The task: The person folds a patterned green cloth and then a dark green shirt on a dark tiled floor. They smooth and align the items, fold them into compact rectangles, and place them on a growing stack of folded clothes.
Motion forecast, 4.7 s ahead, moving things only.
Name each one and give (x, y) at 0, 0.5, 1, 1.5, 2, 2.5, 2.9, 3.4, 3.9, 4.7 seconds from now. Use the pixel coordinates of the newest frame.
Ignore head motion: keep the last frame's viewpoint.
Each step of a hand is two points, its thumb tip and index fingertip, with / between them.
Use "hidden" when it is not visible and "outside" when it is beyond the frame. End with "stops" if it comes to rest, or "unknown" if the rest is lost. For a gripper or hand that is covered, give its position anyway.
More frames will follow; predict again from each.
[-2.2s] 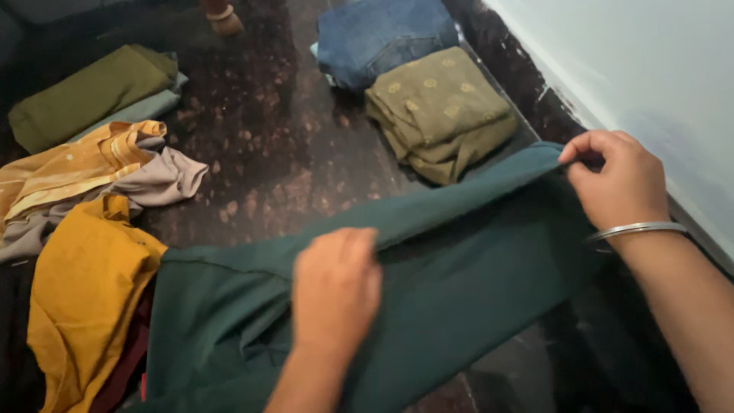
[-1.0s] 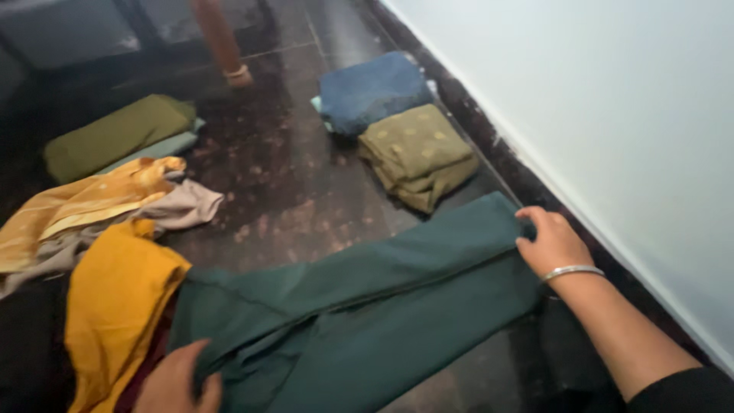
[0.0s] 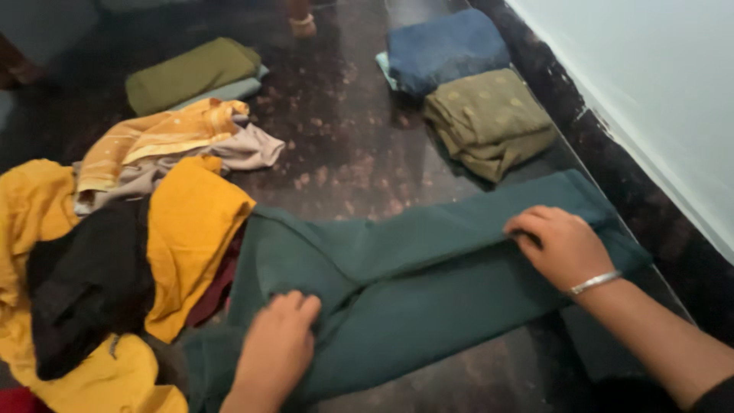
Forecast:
dark green trousers: (396, 287) (394, 297) (392, 285) (380, 298) (382, 291) (396, 291) (397, 294) (387, 297) (383, 291) (388, 284)
left hand: (303, 319)/(306, 304) (284, 356)/(282, 323) (251, 331)/(252, 330) (248, 325)/(249, 312) (221, 329)/(189, 332) (220, 331)/(201, 294) (218, 321)/(216, 313) (198, 317)/(195, 312) (194, 312)/(191, 308) (199, 296)/(200, 287)
right hand: (516, 238)/(510, 231) (439, 312)/(425, 296) (341, 312)/(331, 314) (390, 289)/(388, 272) (440, 285)/(443, 244) (466, 289)/(463, 248) (461, 275)/(461, 265) (419, 305)/(402, 272) (577, 273)/(573, 259) (659, 267)/(649, 248)

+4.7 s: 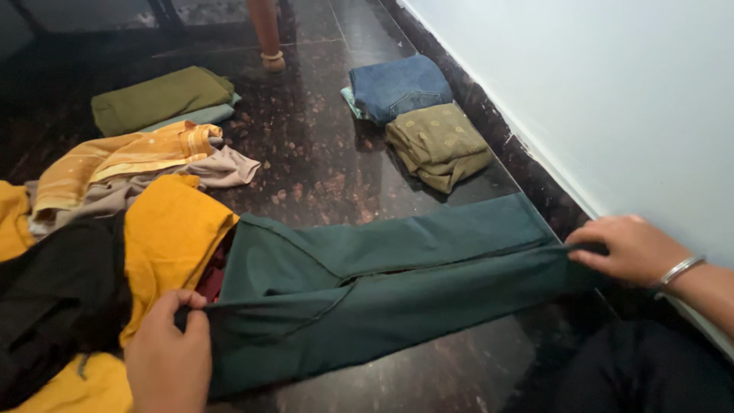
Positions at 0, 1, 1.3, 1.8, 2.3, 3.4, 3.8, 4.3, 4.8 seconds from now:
dark green trousers: (373, 289) (381, 287) (381, 287) (378, 285) (378, 294) (383, 304) (379, 306) (376, 305) (365, 319)
left hand: (195, 311)/(195, 303) (245, 298)/(211, 283) (287, 309)/(279, 293) (303, 279)/(282, 249) (316, 340)/(293, 301) (320, 297)/(304, 267) (322, 295)/(304, 266) (297, 313)/(270, 292) (293, 317)/(263, 290)
right hand: (577, 261)/(569, 248) (493, 243)/(494, 212) (440, 302)/(437, 265) (438, 298)/(437, 262) (440, 302)/(438, 265) (448, 253)/(448, 223) (462, 247)/(470, 216) (479, 271)/(493, 241) (523, 262)/(536, 234)

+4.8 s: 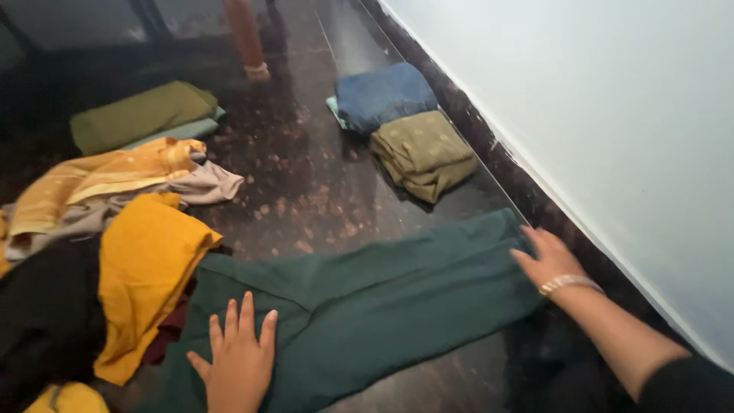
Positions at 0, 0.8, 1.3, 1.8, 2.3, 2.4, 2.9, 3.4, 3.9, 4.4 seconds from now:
dark green trousers: (350, 312) (330, 305) (317, 297) (311, 298) (313, 291) (314, 295) (306, 295) (293, 294) (320, 285) (337, 295)
left hand: (275, 314)/(245, 288) (312, 302)/(289, 283) (407, 303)/(371, 265) (388, 321)/(371, 277) (415, 327)/(390, 282) (403, 306)/(386, 279) (352, 267)/(352, 257) (332, 257)/(326, 246) (413, 256)/(367, 239) (346, 269)/(310, 242)
right hand: (509, 247)/(522, 219) (459, 254)/(470, 229) (424, 241)/(429, 213) (404, 266)/(405, 230) (385, 260)/(379, 230) (383, 264)/(376, 231) (370, 264)/(367, 231) (368, 250)/(369, 213) (369, 252)/(360, 229) (437, 267)/(465, 238)

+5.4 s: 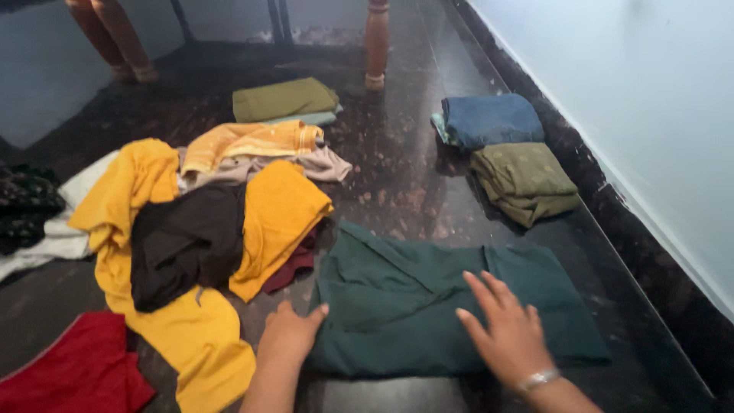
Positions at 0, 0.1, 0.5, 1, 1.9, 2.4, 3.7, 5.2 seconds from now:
dark green trousers: (447, 307) (439, 302) (442, 286) (448, 290) (441, 292) (433, 298) (487, 267) (473, 275)
left hand: (323, 303)/(283, 302) (325, 296)/(283, 301) (344, 288)/(302, 281) (353, 282)/(327, 273) (341, 282)/(319, 266) (351, 279)/(338, 272) (471, 300)/(463, 279) (454, 323)/(443, 283)
right hand: (464, 317)/(473, 275) (439, 314)/(449, 275) (395, 289)/(406, 254) (394, 294)/(404, 259) (376, 278)/(389, 243) (368, 247)/(391, 234) (465, 250)/(463, 243) (487, 242)/(483, 225)

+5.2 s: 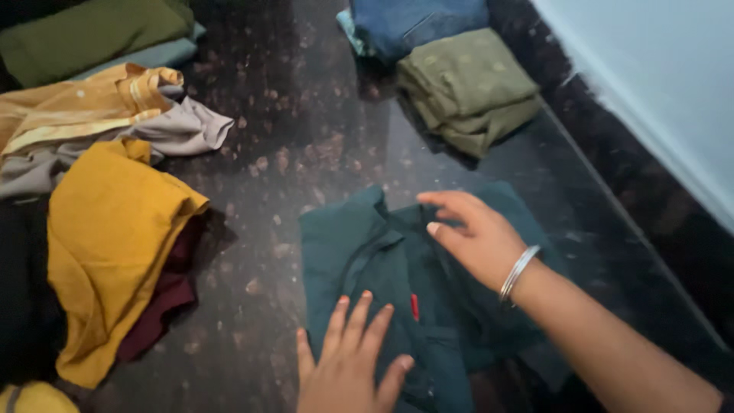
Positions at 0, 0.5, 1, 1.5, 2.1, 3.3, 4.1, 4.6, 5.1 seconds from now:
dark green trousers: (424, 287) (452, 295) (374, 330) (420, 289) (438, 291) (402, 274) (392, 272) (380, 258) (367, 261)
left hand: (408, 366)/(385, 303) (364, 347)/(342, 333) outside/(233, 379) outside/(271, 376) (374, 410)/(337, 358) (198, 293)/(179, 295) (380, 298)/(350, 251) (379, 274)/(352, 231) (344, 238)/(321, 213)
right hand: (437, 234)/(428, 205) (489, 339)/(481, 283) (515, 310)/(520, 277) (674, 232)/(661, 234) (640, 221)/(633, 241) (625, 224)/(654, 210) (639, 217)/(633, 221) (549, 178)/(548, 152) (457, 200)/(455, 159)

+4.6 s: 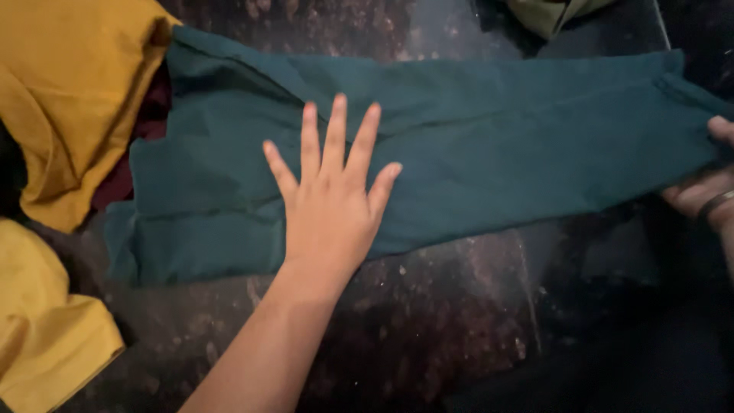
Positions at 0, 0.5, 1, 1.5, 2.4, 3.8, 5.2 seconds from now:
dark green trousers: (396, 161) (382, 158) (327, 163) (325, 156) (333, 172) (337, 194) (330, 249)
left hand: (392, 178)/(368, 119) (362, 120)/(333, 84) (396, 151)/(367, 119) (427, 164)/(410, 178) (371, 147)/(342, 106) (424, 199)/(409, 124) (290, 209)/(252, 149)
right hand: (646, 89)/(648, 58) (528, 90)/(534, 35) (487, 141)/(505, 89) (523, 124)/(527, 82) (496, 160)/(527, 127) (498, 169)/(521, 139) (369, 232)/(390, 162)

